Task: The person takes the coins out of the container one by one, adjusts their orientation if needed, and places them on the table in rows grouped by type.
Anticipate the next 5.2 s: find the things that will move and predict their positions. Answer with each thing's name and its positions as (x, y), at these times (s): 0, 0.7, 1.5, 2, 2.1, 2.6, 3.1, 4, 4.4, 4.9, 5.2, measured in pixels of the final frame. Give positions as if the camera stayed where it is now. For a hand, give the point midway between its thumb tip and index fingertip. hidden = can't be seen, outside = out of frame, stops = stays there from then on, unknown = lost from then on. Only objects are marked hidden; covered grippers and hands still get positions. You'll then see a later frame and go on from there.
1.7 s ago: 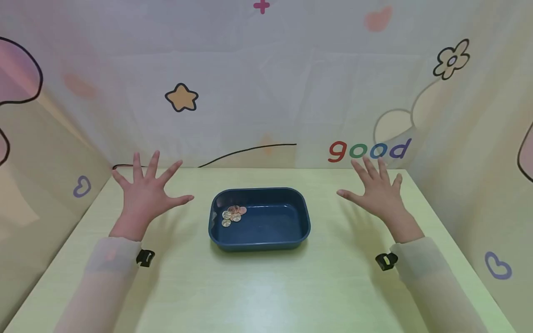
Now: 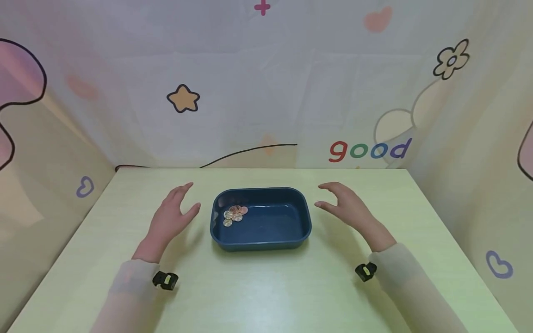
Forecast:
left hand: (203, 192) (210, 189) (216, 189) (216, 193) (217, 194) (220, 197) stops
right hand: (318, 193) (305, 192) (282, 187) (268, 190) (265, 191) (256, 198) (248, 203) (244, 210) (242, 212) stops

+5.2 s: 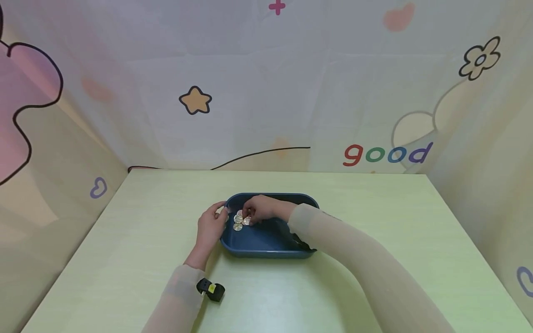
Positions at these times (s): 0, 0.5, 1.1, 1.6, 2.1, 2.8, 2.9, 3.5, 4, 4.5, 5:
silver coin: (247, 221) (251, 226) (253, 212) (275, 196) (297, 196) (325, 205) (327, 207) (331, 216) (333, 218) stops
right hand: (252, 218) (254, 219) (257, 205) (277, 191) (299, 192) (325, 201) (327, 202) (331, 212) (333, 214) stops

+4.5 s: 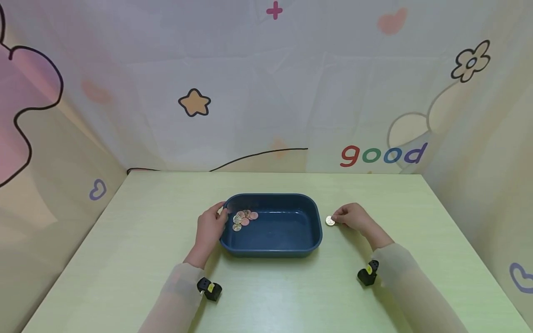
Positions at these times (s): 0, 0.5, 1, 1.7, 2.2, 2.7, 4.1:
right hand: (331, 217) (331, 217) (330, 217) (330, 217) (331, 215) (332, 208) (271, 193)

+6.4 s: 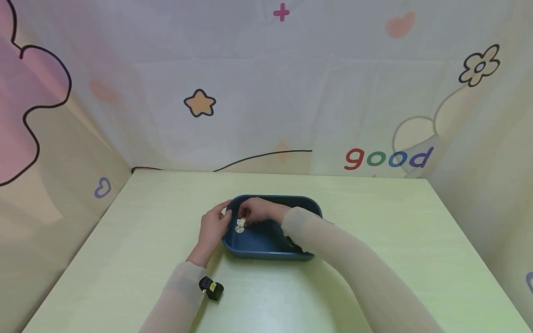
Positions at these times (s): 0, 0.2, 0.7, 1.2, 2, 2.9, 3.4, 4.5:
pale gold coin: (241, 222) (242, 223) (244, 227) (246, 224) (263, 206) (299, 204) (324, 210) (348, 224)
right hand: (247, 218) (248, 219) (250, 219) (251, 216) (268, 201) (301, 199) (325, 205) (348, 219)

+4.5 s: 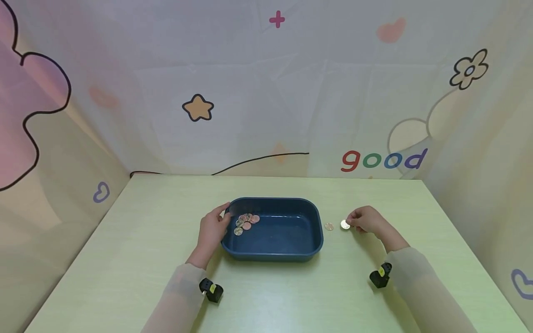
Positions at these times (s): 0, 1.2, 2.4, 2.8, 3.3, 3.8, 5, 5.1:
right hand: (345, 220) (346, 221) (342, 200) (323, 186) (292, 191) (268, 203) (250, 220) (250, 221)

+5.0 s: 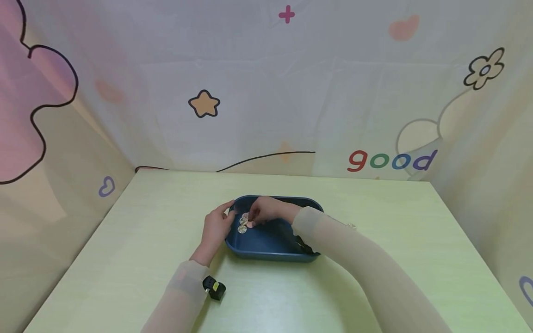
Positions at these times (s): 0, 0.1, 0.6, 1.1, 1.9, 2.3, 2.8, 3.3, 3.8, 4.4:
copper coin: (250, 224) (250, 224) (251, 224) (253, 228) (260, 212) (286, 202) (319, 211) (336, 226) (339, 240) (338, 244)
right hand: (254, 219) (254, 219) (253, 220) (256, 221) (264, 205) (290, 198) (319, 207) (335, 221) (339, 234) (337, 238)

